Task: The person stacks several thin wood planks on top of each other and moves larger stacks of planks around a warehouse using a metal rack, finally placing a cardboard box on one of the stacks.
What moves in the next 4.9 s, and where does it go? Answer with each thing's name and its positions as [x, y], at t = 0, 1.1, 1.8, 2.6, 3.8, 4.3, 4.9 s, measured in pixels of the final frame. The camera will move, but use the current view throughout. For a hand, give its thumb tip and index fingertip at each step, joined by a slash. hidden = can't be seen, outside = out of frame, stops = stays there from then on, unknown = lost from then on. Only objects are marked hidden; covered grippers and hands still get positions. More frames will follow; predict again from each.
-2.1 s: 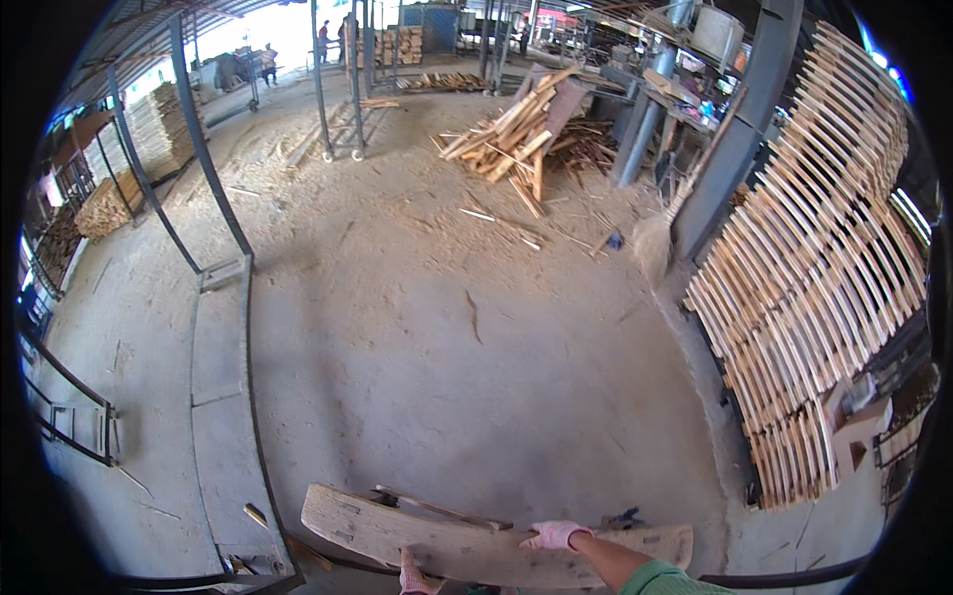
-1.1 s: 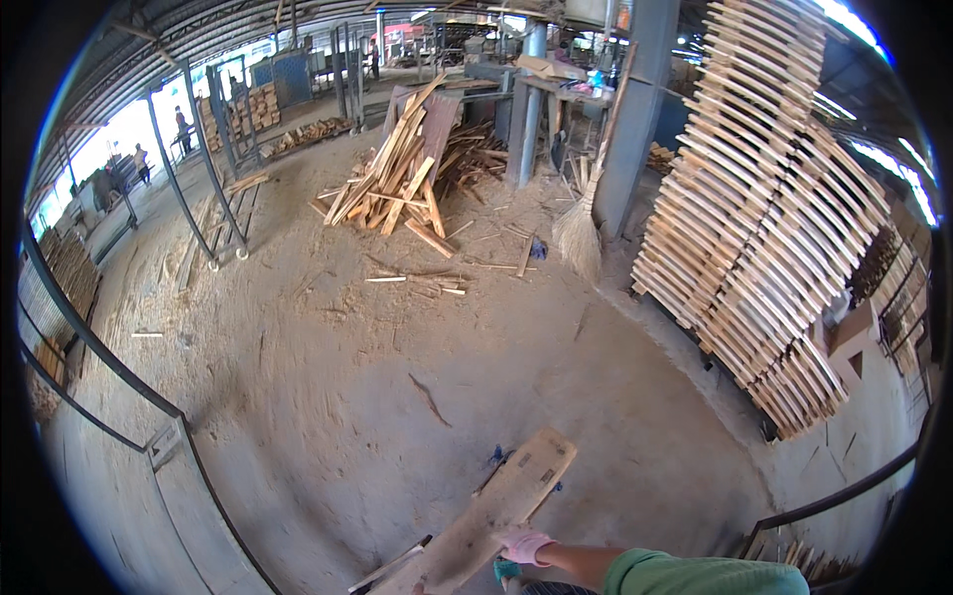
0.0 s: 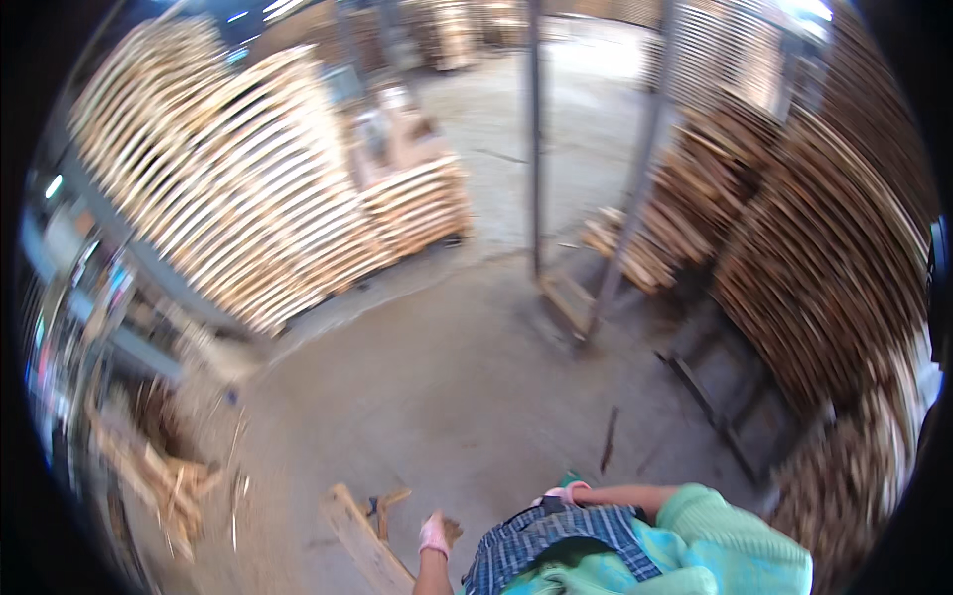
left hand: [438, 510]/[449, 514] [425, 320]/[424, 329] [414, 245]/[409, 256] [500, 114]/[500, 119] [409, 112]/[385, 109] [403, 103]/[382, 101] [401, 103]/[384, 103]
right hand: [543, 508]/[541, 505] [471, 334]/[473, 341] [467, 234]/[470, 244] [498, 164]/[498, 169] [446, 146]/[443, 154] [441, 142]/[439, 147] [447, 150]/[444, 153]

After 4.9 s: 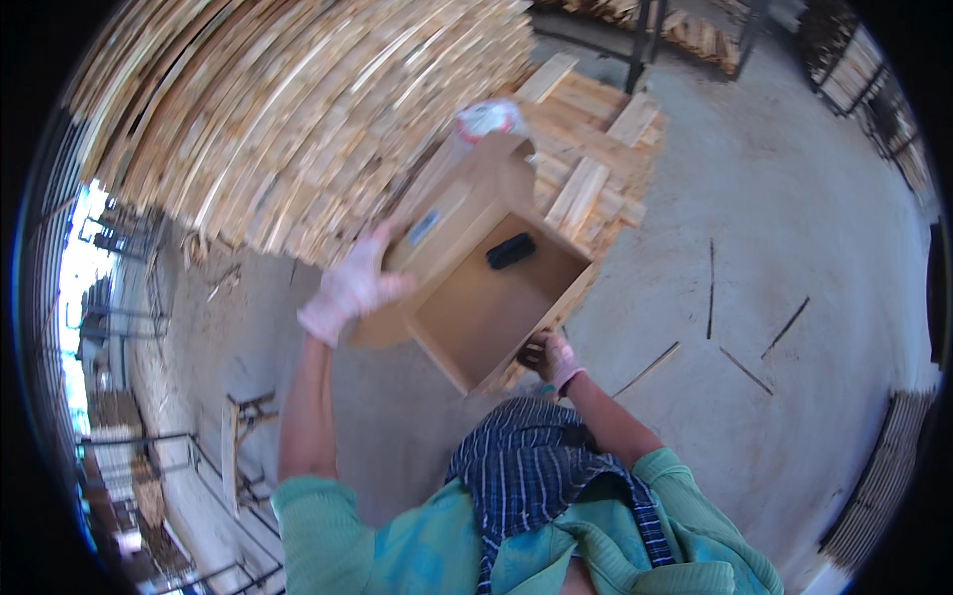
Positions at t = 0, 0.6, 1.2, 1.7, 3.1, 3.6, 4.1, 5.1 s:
cardboard box with barcode label: [469, 283] [467, 272] [463, 274] [468, 273] [496, 288] [501, 273] [499, 292] [492, 298]
left hand: [412, 283]/[406, 219] [391, 268]/[396, 211] [395, 265]/[385, 198] [410, 284]/[397, 210] [440, 330]/[406, 258] [418, 319]/[385, 303] [415, 385]/[409, 349] [437, 343]/[424, 340]
right hand: [534, 335]/[523, 335] [521, 342]/[519, 337] [536, 335]/[532, 333] [524, 336]/[521, 333] [563, 204]/[551, 189] [584, 192]/[577, 182] [599, 234]/[593, 214] [568, 270]/[573, 266]

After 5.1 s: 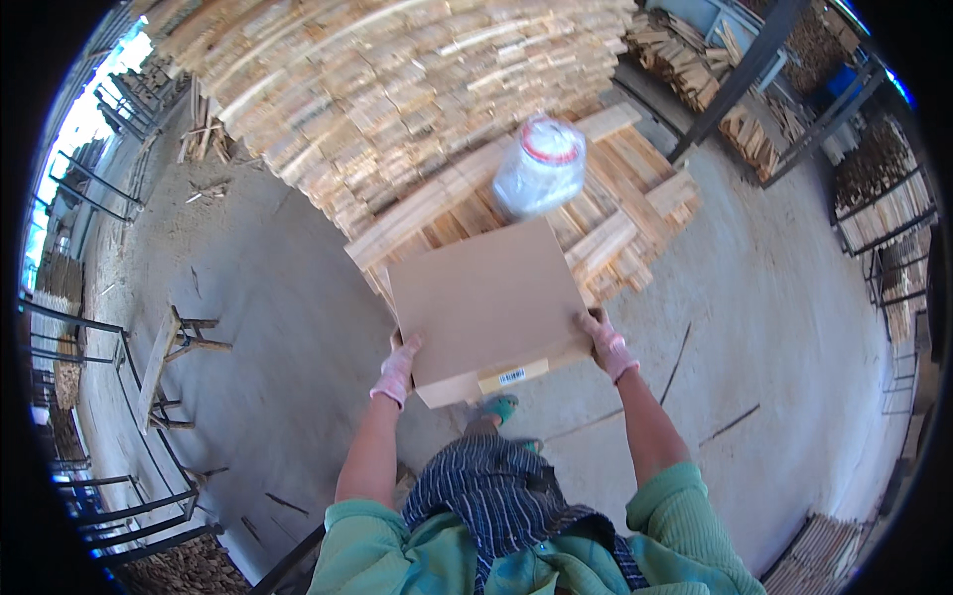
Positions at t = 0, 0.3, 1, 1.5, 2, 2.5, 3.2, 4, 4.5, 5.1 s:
cardboard box with barcode label: [488, 309] [446, 287] [460, 419] stops
left hand: [421, 334]/[406, 325] [385, 338]/[368, 326] [359, 335]/[361, 333] [631, 421]/[628, 411] [686, 493]/[683, 483] [725, 532]/[722, 528] outside outside unknown
right hand: [579, 313]/[579, 309] [543, 283]/[555, 270] [602, 523]/[608, 523] [500, 546]/[491, 542] [565, 570]/[556, 566] outside unknown

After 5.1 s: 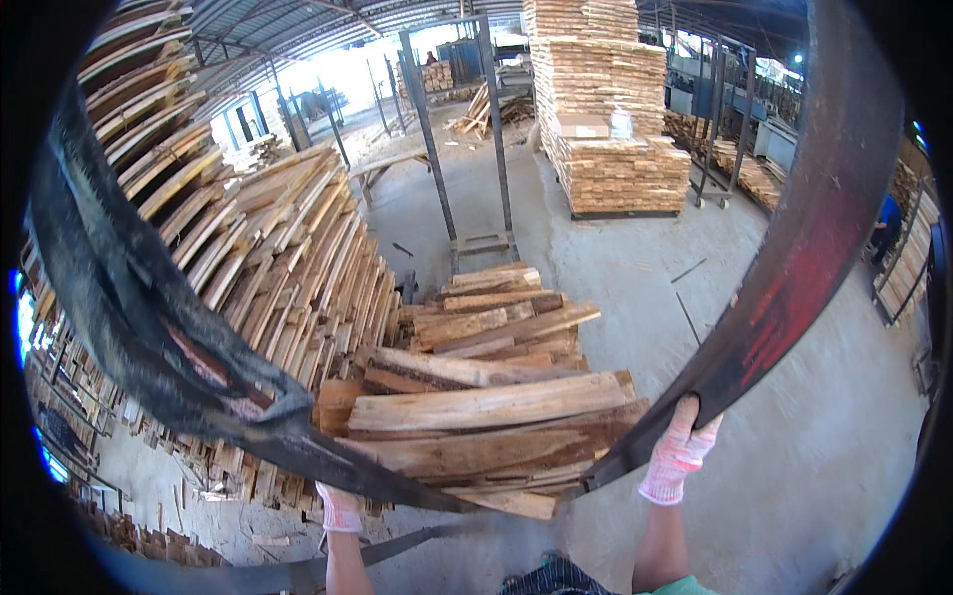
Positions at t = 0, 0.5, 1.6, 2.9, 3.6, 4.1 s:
metal rack cart loaded with planks: [491, 387] [491, 363] [480, 365] [470, 356] [478, 269] [464, 222]
left hand: [319, 450]/[351, 453] [304, 460]/[327, 454] [337, 446]/[336, 439] [407, 332]/[400, 332] [451, 208]/[442, 216] [432, 173]/[421, 184]
right hand: [690, 399]/[708, 382] [682, 400]/[685, 396] [706, 377]/[705, 375] [654, 256]/[650, 262] [608, 160]/[613, 176] [561, 138]/[577, 149]

